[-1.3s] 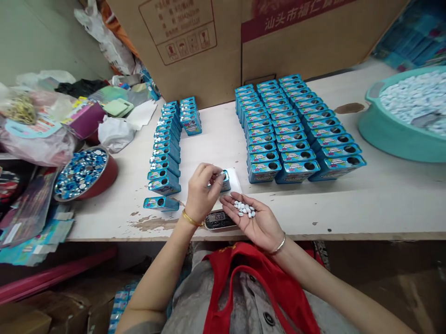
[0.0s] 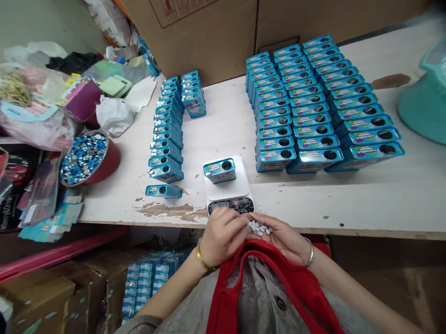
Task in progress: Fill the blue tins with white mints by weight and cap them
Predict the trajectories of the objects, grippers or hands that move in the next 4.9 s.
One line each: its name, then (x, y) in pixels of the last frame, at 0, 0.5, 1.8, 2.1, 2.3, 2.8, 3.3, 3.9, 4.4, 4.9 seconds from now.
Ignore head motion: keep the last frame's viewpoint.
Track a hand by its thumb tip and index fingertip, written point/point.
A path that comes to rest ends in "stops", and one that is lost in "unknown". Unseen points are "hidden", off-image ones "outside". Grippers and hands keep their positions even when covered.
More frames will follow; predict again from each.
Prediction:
blue mint tin: (220, 171) (220, 171) (217, 82) (225, 71) (231, 73) stops
blue mint tin: (195, 105) (195, 105) (195, 105) (195, 105) (195, 105) (193, 95) (224, 169) (219, 171) stops
handful of white mints: (260, 227) (268, 221) hidden hidden hidden (285, 197) (275, 210) (280, 225) (274, 222) (249, 200)
left hand: (247, 227)/(248, 224) (192, 194)/(191, 184) (215, 83)/(215, 75) (228, 64)/(225, 60) (221, 68)/(220, 58) (193, 100)/(194, 100) (225, 168)/(222, 168) (274, 225)/(274, 219) (266, 221)/(267, 218) (210, 177)/(210, 164)
right hand: (252, 217)/(245, 216) (262, 211)/(253, 209) unknown

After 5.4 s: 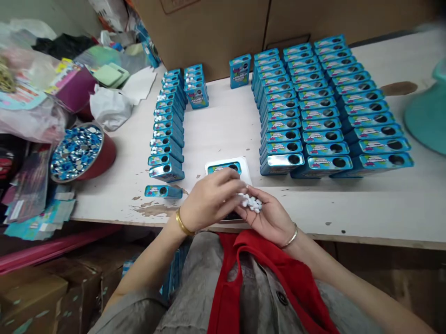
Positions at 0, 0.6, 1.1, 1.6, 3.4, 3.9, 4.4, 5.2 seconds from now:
blue mint tin: (224, 171) (224, 171) (224, 171) (228, 178) (237, 75) stops
blue mint tin: (197, 96) (197, 96) (197, 96) (197, 96) (197, 96) (201, 97) (233, 167) (228, 167)
handful of white mints: (252, 202) (275, 209) (268, 206) (257, 193) hidden (282, 190) (283, 218) (291, 231)
left hand: (240, 195)/(245, 189) (210, 168)/(210, 165) (228, 184)/(220, 158) (226, 184)/(233, 173) (215, 77)/(214, 67) (203, 100)/(201, 101) (240, 172)/(237, 167) (286, 231)/(284, 229)
right hand: (246, 188)/(241, 187) (270, 199)/(263, 192) (263, 195)/(257, 190) (252, 181)/(247, 179) unknown

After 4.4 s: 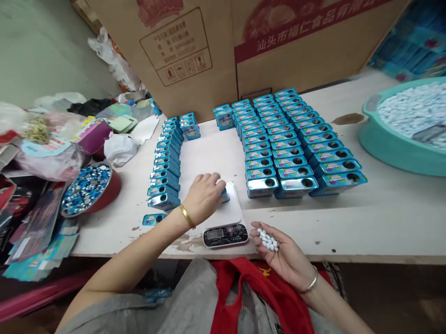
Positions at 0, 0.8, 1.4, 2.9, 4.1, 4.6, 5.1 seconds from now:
blue mint tin: (222, 194) (218, 194) (218, 194) (218, 194) (214, 173) (220, 121) (223, 122)
handful of white mints: (268, 239) (277, 253) (259, 234) (261, 227) (257, 216) (262, 211) (265, 207)
left hand: (226, 198)/(223, 193) (273, 253)/(273, 252) (220, 189)/(222, 186) (208, 205)/(208, 194) (214, 170)/(216, 160) (220, 117)/(218, 111) (191, 128)/(191, 127)
right hand: (259, 226)/(255, 224) (264, 235)/(256, 230) (254, 223)/(248, 219) (257, 218)/(247, 210) (251, 204)/(243, 202) unknown

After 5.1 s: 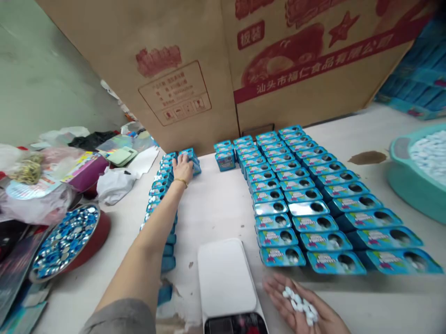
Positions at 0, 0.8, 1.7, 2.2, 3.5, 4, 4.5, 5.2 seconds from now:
blue mint tin: (192, 166) (234, 291) (223, 280) (223, 280) (220, 188) (233, 168) stops
blue mint tin: (186, 156) (186, 156) (186, 156) (186, 156) (186, 156) (186, 156) (195, 176) (230, 293)
handful of white mints: (300, 304) outside outside outside (281, 324) hidden hidden outside
left hand: (193, 169)/(193, 168) (265, 332)/(257, 307) outside (206, 296)/(207, 288) (218, 196)/(217, 186) (204, 157)/(202, 149) (196, 176)/(193, 177) outside
right hand: (293, 287)/(280, 278) outside outside outside/(270, 333) (267, 299)/(259, 299) unknown

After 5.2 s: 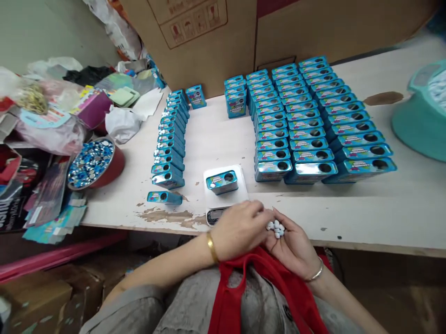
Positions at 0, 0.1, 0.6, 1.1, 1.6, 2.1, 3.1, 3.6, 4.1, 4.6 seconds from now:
handful of white mints: (276, 228) (281, 234) (279, 239) (264, 224) (251, 199) (249, 198) (265, 219) (275, 230) (267, 223) (257, 205)
left hand: (266, 224)/(268, 215) (274, 234)/(275, 226) (271, 238)/(270, 235) (250, 217)/(244, 201) (232, 194)/(240, 183) (225, 196)/(236, 188) (255, 222)/(259, 210) (269, 232)/(270, 234) (253, 220)/(259, 222) (229, 184)/(220, 165)
right hand: (269, 211)/(260, 206) (271, 214)/(260, 208) (268, 224)/(264, 218) (260, 211)/(252, 206) (252, 186)/(248, 180) (248, 186)/(244, 180) (262, 207)/(254, 200) (270, 220)/(265, 213) (262, 212)/(256, 205) (257, 195)/(249, 189)

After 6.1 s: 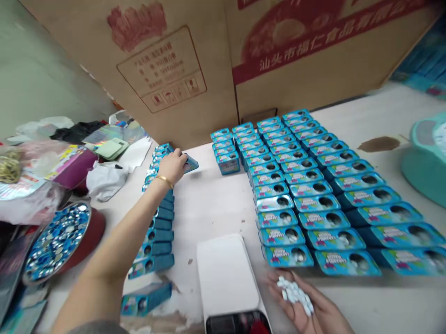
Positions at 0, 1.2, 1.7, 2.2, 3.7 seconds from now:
blue mint tin: (188, 163) (227, 273) stops
handful of white mints: (295, 295) outside outside outside outside
left hand: (187, 164)/(186, 163) outside outside (240, 312)/(246, 319) outside
right hand: (288, 278)/(281, 272) outside outside (274, 320)/(258, 312) (286, 321)/(277, 314)

